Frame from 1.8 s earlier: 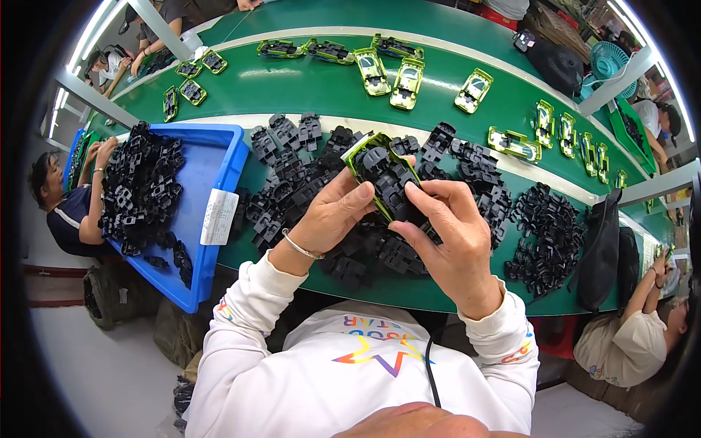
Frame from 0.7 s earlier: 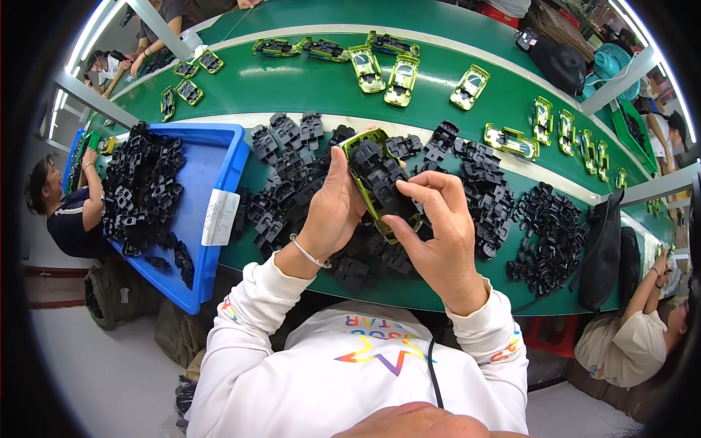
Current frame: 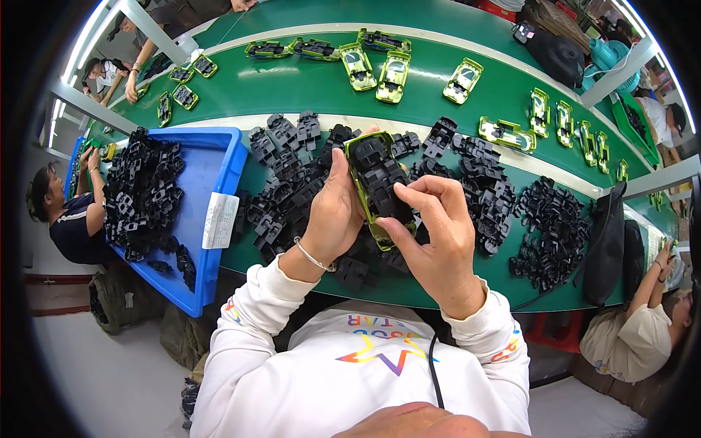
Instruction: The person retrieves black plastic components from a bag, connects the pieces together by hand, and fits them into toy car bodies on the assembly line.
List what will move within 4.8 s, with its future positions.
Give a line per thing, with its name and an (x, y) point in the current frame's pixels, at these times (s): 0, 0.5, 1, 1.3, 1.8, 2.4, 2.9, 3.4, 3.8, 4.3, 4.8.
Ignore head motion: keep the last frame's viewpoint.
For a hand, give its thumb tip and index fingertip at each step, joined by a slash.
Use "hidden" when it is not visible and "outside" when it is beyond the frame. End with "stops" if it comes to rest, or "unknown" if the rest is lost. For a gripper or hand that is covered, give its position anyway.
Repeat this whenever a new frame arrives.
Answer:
lime green toy car body: (380, 189) (376, 187) (379, 186) (375, 184) (385, 192) (381, 184) (376, 182) (376, 180) (378, 177) (378, 187) (396, 200)
black plastic car interior insert: (382, 181) (382, 180) (381, 180) (375, 177) (384, 184) (381, 177) (376, 175) (377, 173) (379, 169) (377, 178) (397, 193)
left hand: (330, 147)/(378, 133) (331, 148)/(371, 129) (331, 146)/(374, 129) (384, 170)/(380, 146) (392, 186)/(378, 132) (342, 148)/(375, 129) (335, 145)/(370, 129) (337, 146)/(370, 128) (337, 142)/(370, 121) (380, 170)/(364, 131) (409, 188)/(382, 140)

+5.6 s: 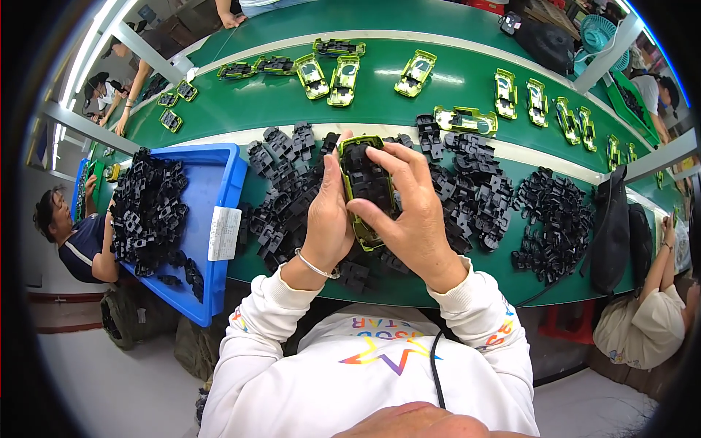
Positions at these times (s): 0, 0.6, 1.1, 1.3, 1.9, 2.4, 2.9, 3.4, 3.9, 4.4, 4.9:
lime green toy car body: (369, 192) (362, 193) (379, 200) (384, 203) (384, 202) (378, 196) (358, 185) (355, 188) (352, 192) (355, 192) (356, 186)
black plastic car interior insert: (368, 184) (361, 185) (378, 192) (384, 195) (383, 195) (377, 188) (357, 178) (354, 181) (352, 185) (354, 185) (355, 179)
left hand: (324, 155)/(353, 132) (350, 170)/(356, 143) (378, 180)/(357, 139) (380, 185)/(364, 140) (377, 186)/(365, 142) (375, 183)/(356, 138) (322, 159)/(332, 128) (318, 158)/(338, 129) (319, 165)/(339, 137) (322, 165)/(341, 137) (352, 169)/(343, 133)
right hand: (359, 204)/(374, 154) (361, 219)/(362, 154) (381, 159)/(374, 142) (381, 158)/(373, 143) (380, 159)/(373, 142) (376, 159)/(368, 138) (386, 226)/(362, 179) (375, 230)/(362, 182) (373, 234)/(361, 187) (374, 232)/(366, 185) (374, 231)/(368, 182)

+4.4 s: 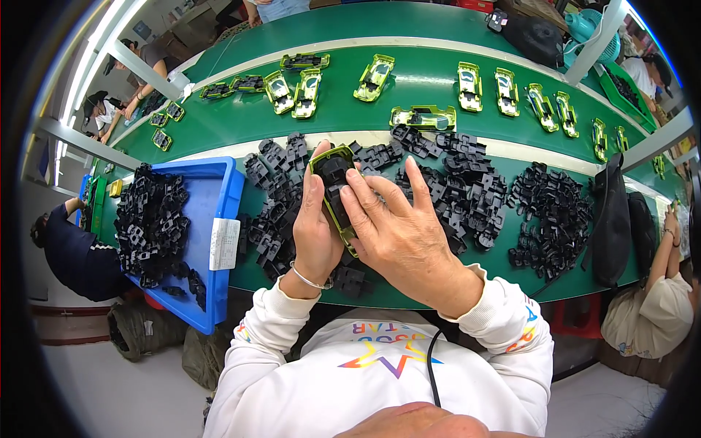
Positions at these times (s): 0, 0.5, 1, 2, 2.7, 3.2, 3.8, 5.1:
lime green toy car body: (343, 198) (345, 192) (343, 176) (347, 167) (347, 158) (350, 168) (357, 187) (359, 201)
black plastic car interior insert: (342, 192) (343, 186) (340, 169) (344, 163) (345, 154) (348, 161) (354, 180) (357, 193)
left hand: (310, 174)/(328, 146) (339, 177)/(330, 142) (341, 162)/(330, 129) (338, 157)/(342, 142) (338, 147)/(343, 144) (349, 162)/(345, 143) (359, 184)/(331, 138) (356, 192)/(330, 140)
right hand: (365, 237)/(353, 191) (365, 236)/(355, 188) (365, 213)/(356, 186) (354, 165)/(351, 175) (354, 158)/(354, 171) (358, 166)/(358, 174) (362, 164)/(355, 150) (352, 158)/(347, 159)

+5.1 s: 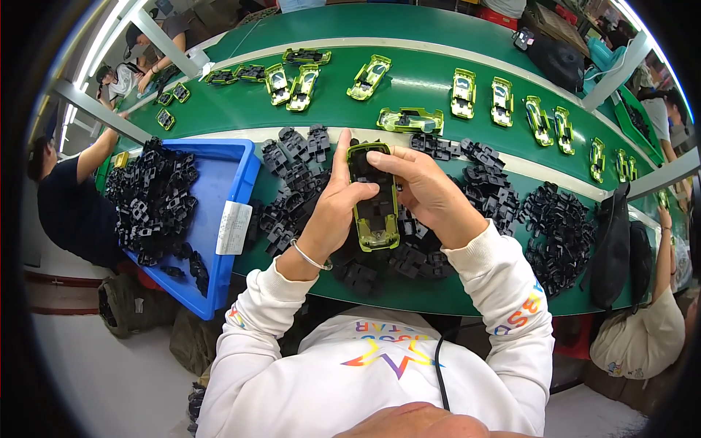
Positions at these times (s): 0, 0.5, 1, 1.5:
lime green toy car body: (375, 197) (387, 199) (383, 187) (392, 152)
black plastic car interior insert: (373, 189) (386, 191) (382, 181) (392, 146)
left hand: (373, 188)/(351, 135) (387, 192)/(362, 138) (384, 177)/(353, 130) (396, 141)/(367, 93)
right hand: (373, 154)/(366, 156) (380, 152)/(368, 156) (389, 147)/(376, 156) (402, 109)/(384, 121)

